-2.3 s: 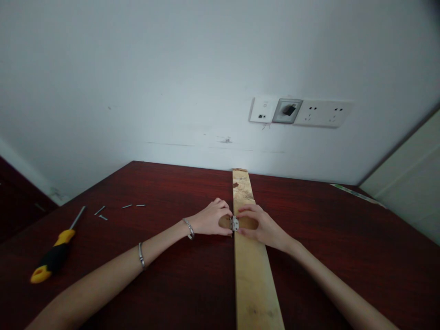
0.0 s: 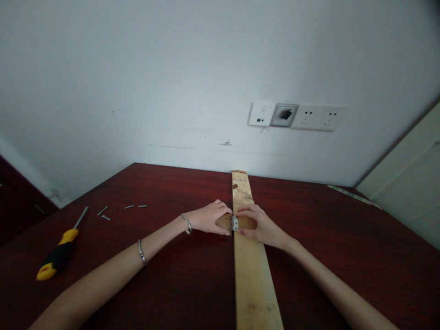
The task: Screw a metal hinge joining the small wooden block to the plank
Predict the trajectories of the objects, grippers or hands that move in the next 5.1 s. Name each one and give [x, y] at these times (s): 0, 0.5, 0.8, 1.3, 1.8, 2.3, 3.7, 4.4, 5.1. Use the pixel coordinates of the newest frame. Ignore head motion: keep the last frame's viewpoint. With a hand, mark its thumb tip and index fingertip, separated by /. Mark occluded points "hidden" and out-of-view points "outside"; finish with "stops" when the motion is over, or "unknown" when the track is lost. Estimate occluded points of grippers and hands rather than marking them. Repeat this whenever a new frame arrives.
small silver screw: [129, 207] [129, 207] [129, 207] [129, 207] [129, 207] [129, 207] [129, 207] [131, 206] [214, 182]
left hand: [229, 238]/[233, 218] [232, 233]/[234, 217] [232, 234]/[233, 218] [233, 234]/[233, 219] [232, 235]/[234, 218] [227, 223]/[230, 206] [132, 192]/[134, 193] [126, 208]/[127, 210] [214, 187]/[213, 187]
right hand: [239, 231]/[235, 217] [239, 230]/[236, 218] [239, 230]/[236, 218] [239, 230]/[236, 218] [240, 231]/[236, 217] [249, 212]/[245, 206] [237, 216]/[232, 213] [245, 220]/[240, 219] [243, 204]/[239, 197]

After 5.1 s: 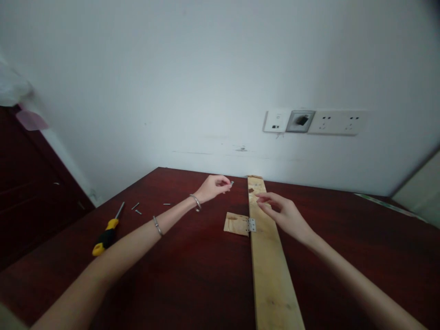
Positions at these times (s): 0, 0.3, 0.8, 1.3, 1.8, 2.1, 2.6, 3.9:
small silver screw: [232, 183] [248, 192] [254, 199] [256, 202] [257, 211] [255, 216] [253, 218] [253, 220]
left hand: [232, 188]/[230, 188] [250, 198]/[246, 199] [255, 204]/[252, 205] [257, 205]/[256, 207] [236, 185]/[238, 188] [229, 182]/[231, 186] stops
right hand: [260, 204]/[255, 198] [263, 200]/[259, 199] [259, 203]/[257, 202] [257, 205]/[257, 205] [257, 211]/[257, 213] [255, 215]/[254, 216] [254, 216]/[253, 218] [255, 219]/[254, 219]

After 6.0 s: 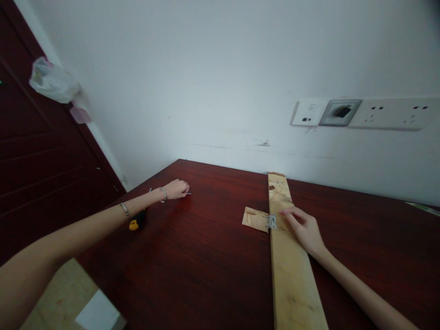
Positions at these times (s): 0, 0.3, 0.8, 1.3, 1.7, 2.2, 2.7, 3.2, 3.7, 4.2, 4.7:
small silver screw: [188, 193] [192, 192] [254, 187] [275, 194] [279, 200] [278, 205] [276, 221] [275, 223] stops
left hand: [184, 193]/[184, 195] [188, 193]/[187, 194] [251, 192]/[251, 193] [272, 199]/[272, 200] [275, 204]/[276, 204] [267, 198]/[269, 191] [252, 183]/[252, 185] stops
right hand: [284, 212]/[281, 216] [283, 212]/[280, 216] [287, 200]/[284, 205] [284, 198]/[282, 199] [281, 202]/[279, 202] [279, 205]/[278, 207] [277, 220]/[276, 222] [276, 222]/[275, 224] [275, 224]/[273, 225] [276, 225]/[274, 222] [293, 217]/[289, 219]

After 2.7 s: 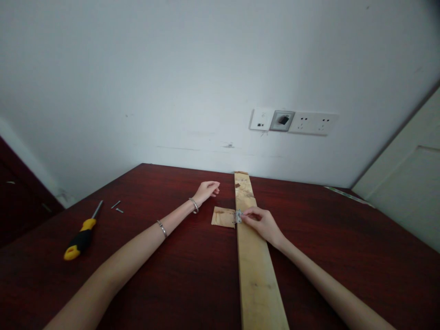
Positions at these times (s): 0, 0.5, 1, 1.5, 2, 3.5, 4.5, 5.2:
small silver screw: [115, 204] [115, 204] [115, 204] [115, 204] [115, 204] [115, 204] [135, 189] [230, 184]
right hand: [242, 216]/[241, 218] [242, 218]/[241, 220] [241, 220]/[239, 221] [242, 221]/[240, 218] [254, 211]/[251, 213] [252, 214]/[250, 217] [251, 214]/[249, 218] [251, 199]/[247, 199]

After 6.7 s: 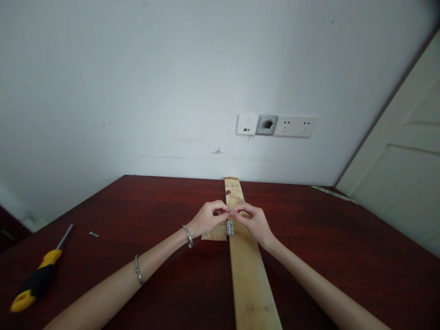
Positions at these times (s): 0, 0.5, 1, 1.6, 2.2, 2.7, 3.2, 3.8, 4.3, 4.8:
small silver screw: [231, 213] [233, 210] [228, 211] [228, 212] [226, 215] [224, 217] [224, 219] stops
left hand: [231, 216]/[231, 217] [213, 244]/[219, 213] [220, 251]/[221, 221] [221, 248]/[220, 224] stops
right hand: [231, 213]/[232, 215] [233, 210]/[234, 211] [227, 211]/[228, 212] [228, 212]/[228, 214] [227, 214]/[226, 215] [226, 216]/[225, 217] [226, 218]/[224, 219] [226, 218]/[224, 219] [226, 219]/[224, 221] [226, 221]/[225, 223]

